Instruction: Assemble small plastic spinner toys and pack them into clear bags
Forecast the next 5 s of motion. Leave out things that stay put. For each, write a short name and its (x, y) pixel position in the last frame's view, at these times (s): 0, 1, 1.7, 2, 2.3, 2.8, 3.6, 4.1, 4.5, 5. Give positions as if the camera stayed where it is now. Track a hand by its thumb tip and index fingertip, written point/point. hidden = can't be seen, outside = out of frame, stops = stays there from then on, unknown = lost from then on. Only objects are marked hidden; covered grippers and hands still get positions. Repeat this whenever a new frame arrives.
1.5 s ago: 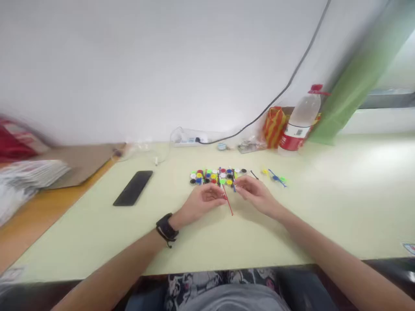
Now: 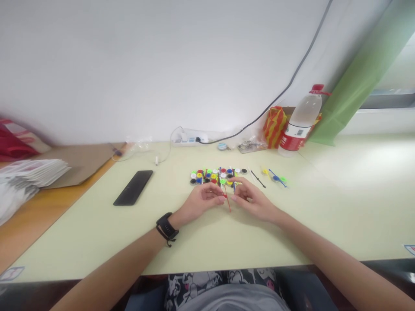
right hand: (233, 197)/(228, 184) (230, 203)/(235, 209) (234, 195)/(249, 208) (231, 200)/(234, 206) (230, 201)/(232, 207) (234, 196)/(233, 203) (230, 201)/(233, 207) (230, 202)/(234, 208) (235, 194)/(229, 187) (231, 200)/(237, 207)

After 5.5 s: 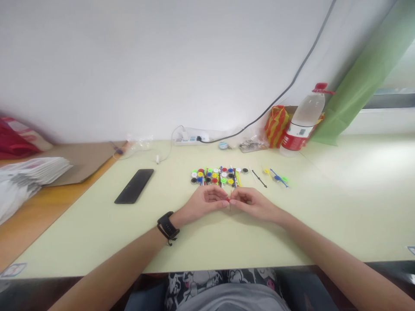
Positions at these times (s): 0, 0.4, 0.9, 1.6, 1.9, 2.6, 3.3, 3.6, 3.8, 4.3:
red plastic spinner: (230, 202) (229, 203) (258, 198) (278, 184) stops
white spinner arrow: hidden hidden hidden hidden (256, 182) (251, 181) (248, 176) (237, 192) (236, 194) (234, 187)
left hand: (229, 206)/(228, 199) (230, 213)/(226, 204) (226, 197)/(223, 199) (226, 199)/(224, 200) (227, 200)/(224, 201) (227, 200)/(224, 202) (227, 199)/(225, 199) (226, 196)/(226, 199) (228, 202)/(227, 206) (227, 200)/(226, 205)
right hand: (230, 203)/(234, 208) (229, 207)/(239, 214) (262, 202)/(275, 203) (279, 181)/(286, 185) (261, 180)/(259, 179) (250, 188)/(252, 186) (252, 178)/(248, 180) (243, 190)/(241, 190) (240, 192)/(239, 191) (237, 206)/(228, 201)

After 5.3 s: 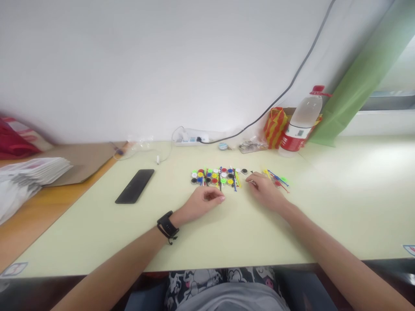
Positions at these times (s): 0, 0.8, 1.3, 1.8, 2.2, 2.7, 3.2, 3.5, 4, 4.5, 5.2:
white spinner arrow: (244, 179) (244, 176) (246, 177) (254, 178) (252, 196) (232, 203) (221, 202) (222, 201) (226, 203) (228, 207) (227, 198)
white round spinner base: (238, 170) (238, 171) (241, 173) (248, 176) (243, 201) (221, 204) (223, 201) (224, 199) (225, 202) (227, 202) (225, 195)
left hand: (225, 199)/(224, 202) (224, 199)/(224, 202) (225, 199)/(224, 201) (225, 199)/(224, 202) (226, 202)/(226, 202) (228, 209)/(226, 206) (232, 210)/(231, 204) (229, 204)/(232, 200) (227, 206)/(229, 202) (230, 206)/(233, 203) (227, 198)/(224, 193)
right hand: (253, 185)/(246, 186) (249, 186)/(244, 180) (248, 186)/(245, 181) (255, 176)/(263, 187) (247, 184)/(266, 194) (237, 201)/(245, 210) (232, 207)/(230, 205) (234, 202)/(233, 203) (232, 202)/(231, 203) (233, 195)/(233, 194) (238, 192)/(254, 210)

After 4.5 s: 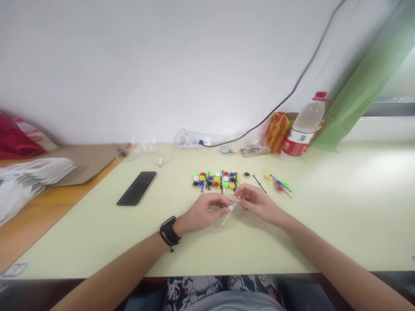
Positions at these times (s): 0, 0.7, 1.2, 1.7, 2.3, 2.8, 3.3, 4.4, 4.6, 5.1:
white spinner arrow: (230, 212) (230, 203) (232, 210) (231, 204) (231, 206) (231, 205) stops
left hand: (232, 211)/(235, 208) (229, 202)/(226, 197) (231, 208)/(231, 203) (228, 203)/(227, 198) stops
right hand: (236, 199)/(236, 198) (240, 197)/(256, 215) (232, 209)/(236, 212) (239, 197)/(232, 190) (232, 206)/(236, 211) (237, 201)/(233, 188) (237, 199)/(242, 203) (238, 200)/(232, 200) (240, 200)/(250, 217) (235, 207)/(234, 208)

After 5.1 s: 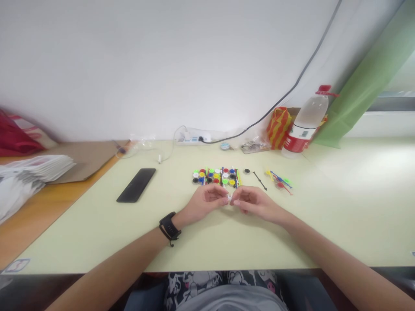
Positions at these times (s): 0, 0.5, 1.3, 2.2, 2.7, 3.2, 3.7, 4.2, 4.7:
white spinner arrow: (230, 199) (229, 196) (232, 197) (249, 184) (267, 177) hidden hidden hidden hidden
white round spinner base: (230, 198) (228, 195) (230, 198) (251, 187) (269, 180) hidden hidden hidden hidden
left hand: (230, 202)/(229, 197) (228, 199)/(226, 194) (230, 202)/(230, 197) (231, 201)/(225, 203) stops
right hand: (235, 204)/(234, 205) (237, 199)/(235, 203) (236, 198)/(236, 197) (252, 188)/(263, 196) (272, 182)/(278, 188) (263, 184)/(260, 183) (263, 184)/(262, 185) (262, 182)/(257, 182) (257, 184)/(254, 186)

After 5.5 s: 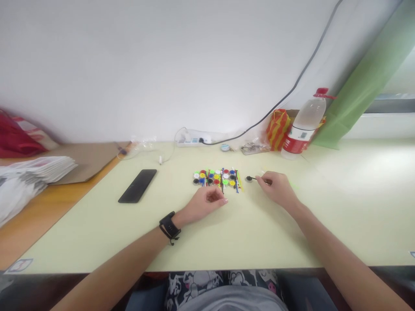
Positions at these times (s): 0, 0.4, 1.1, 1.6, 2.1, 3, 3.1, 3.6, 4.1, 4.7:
black spinner arrow: (259, 180) (254, 198) (229, 206) (225, 206) (229, 202) (230, 201) (229, 199) (229, 198) (231, 205) (230, 197)
black round spinner base: (249, 178) (246, 202) (224, 203) (228, 205) (227, 204) (229, 200) (228, 198) (228, 196) (230, 201) (228, 196)
left hand: (229, 201)/(224, 204) (229, 203)/(225, 205) (231, 209)/(229, 204) (234, 216)/(237, 207) (230, 209)/(234, 204) (230, 203)/(230, 199) (229, 201)/(228, 196) (227, 199)/(225, 193) (231, 208)/(232, 199) (229, 201)/(227, 194)
right hand: (258, 178)/(265, 189) (249, 187)/(269, 195) (240, 213)/(238, 216) (235, 205)/(238, 205) (234, 203)/(235, 203) (239, 192)/(236, 190) (238, 195)/(233, 189) (237, 197)/(251, 211) (232, 204)/(235, 203) (239, 194)/(255, 214)

